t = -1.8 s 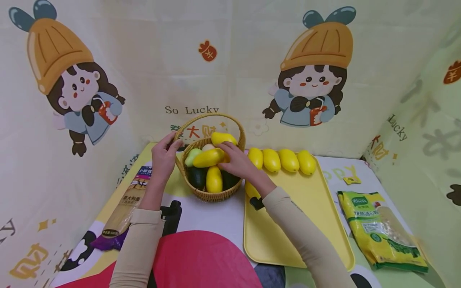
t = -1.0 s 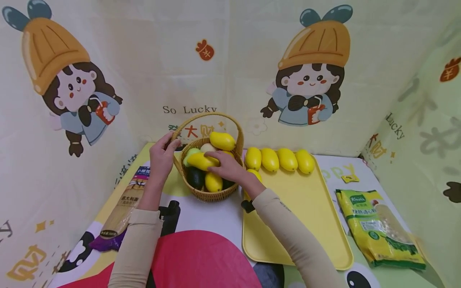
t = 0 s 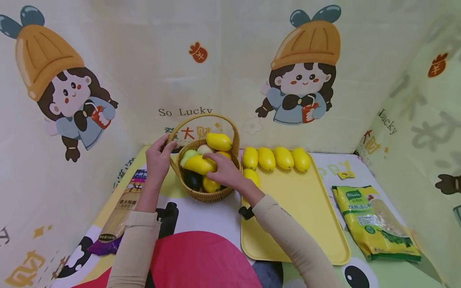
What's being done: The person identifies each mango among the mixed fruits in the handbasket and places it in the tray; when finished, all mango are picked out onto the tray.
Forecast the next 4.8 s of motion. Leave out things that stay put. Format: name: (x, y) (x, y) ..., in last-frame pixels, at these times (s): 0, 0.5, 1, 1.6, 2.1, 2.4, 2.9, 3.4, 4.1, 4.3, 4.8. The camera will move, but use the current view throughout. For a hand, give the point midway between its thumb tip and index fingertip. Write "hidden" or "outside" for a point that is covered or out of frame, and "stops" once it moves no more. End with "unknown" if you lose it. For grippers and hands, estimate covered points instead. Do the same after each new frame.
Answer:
yellow mango: (200, 165) (219, 163) (247, 168) (277, 184) (271, 189) (268, 187) (267, 183) stops
right hand: (204, 166) (224, 166) (255, 174) (283, 187) (277, 194) (273, 191) (270, 186) (254, 169) (220, 148) (217, 145) (212, 141)

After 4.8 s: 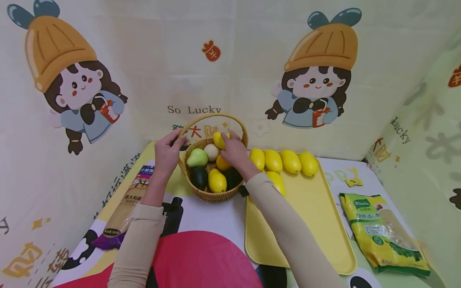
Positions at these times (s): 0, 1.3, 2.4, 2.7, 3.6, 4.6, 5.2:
yellow mango: (221, 140) (216, 153) (255, 161) (269, 165) (297, 183) stops
right hand: (221, 141) (215, 156) (257, 167) (271, 171) (300, 188) (297, 186) (295, 182)

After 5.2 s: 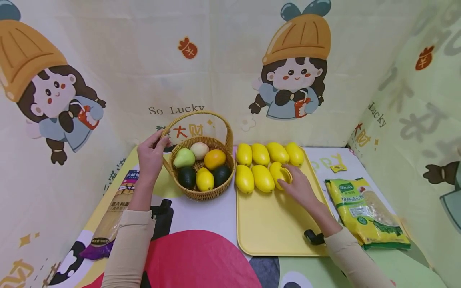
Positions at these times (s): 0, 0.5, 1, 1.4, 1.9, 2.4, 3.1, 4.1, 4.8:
yellow mango: (205, 179) (205, 179) (205, 179) (205, 179) (203, 180) (201, 178) (203, 173) (250, 171) (301, 172)
right hand: (281, 174) (262, 169) (233, 170) (216, 173) (199, 178) (194, 179) (200, 177) (250, 174) (304, 169)

